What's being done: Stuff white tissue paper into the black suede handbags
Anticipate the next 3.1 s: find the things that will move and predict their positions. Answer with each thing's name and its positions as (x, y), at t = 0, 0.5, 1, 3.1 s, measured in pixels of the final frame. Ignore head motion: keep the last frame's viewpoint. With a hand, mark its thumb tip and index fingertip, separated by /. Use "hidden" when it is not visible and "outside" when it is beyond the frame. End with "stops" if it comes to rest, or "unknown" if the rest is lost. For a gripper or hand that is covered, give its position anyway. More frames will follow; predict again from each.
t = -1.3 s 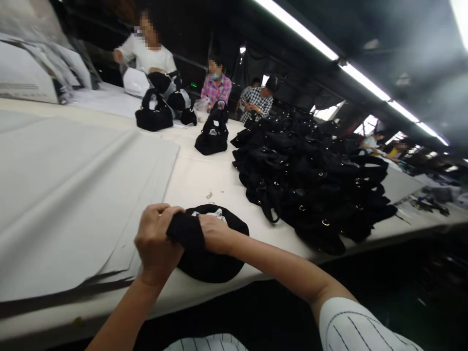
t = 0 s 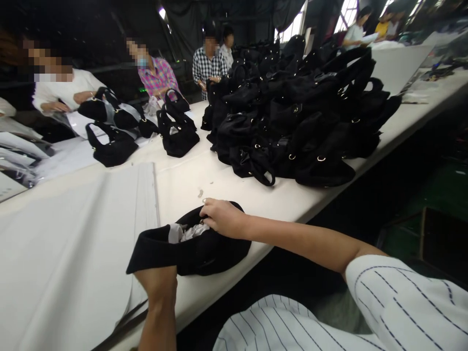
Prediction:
left hand: (179, 232)/(168, 231) (179, 242)/(169, 234) (178, 246)/(166, 236) (200, 220)/(199, 222)
right hand: (206, 217)/(201, 219) (193, 210)/(190, 212) (195, 215)/(191, 213) (217, 238)/(218, 238)

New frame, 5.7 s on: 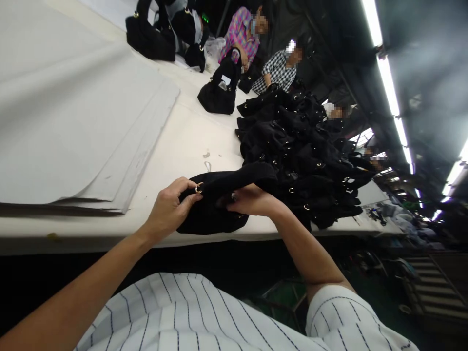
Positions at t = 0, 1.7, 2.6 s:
black suede handbag: (214, 205) (219, 192) (215, 187)
left hand: (201, 193)/(199, 193) (183, 168)/(193, 169) (185, 168)/(182, 162)
right hand: (228, 205)/(223, 201) (230, 201)/(218, 176) (221, 160)/(222, 162)

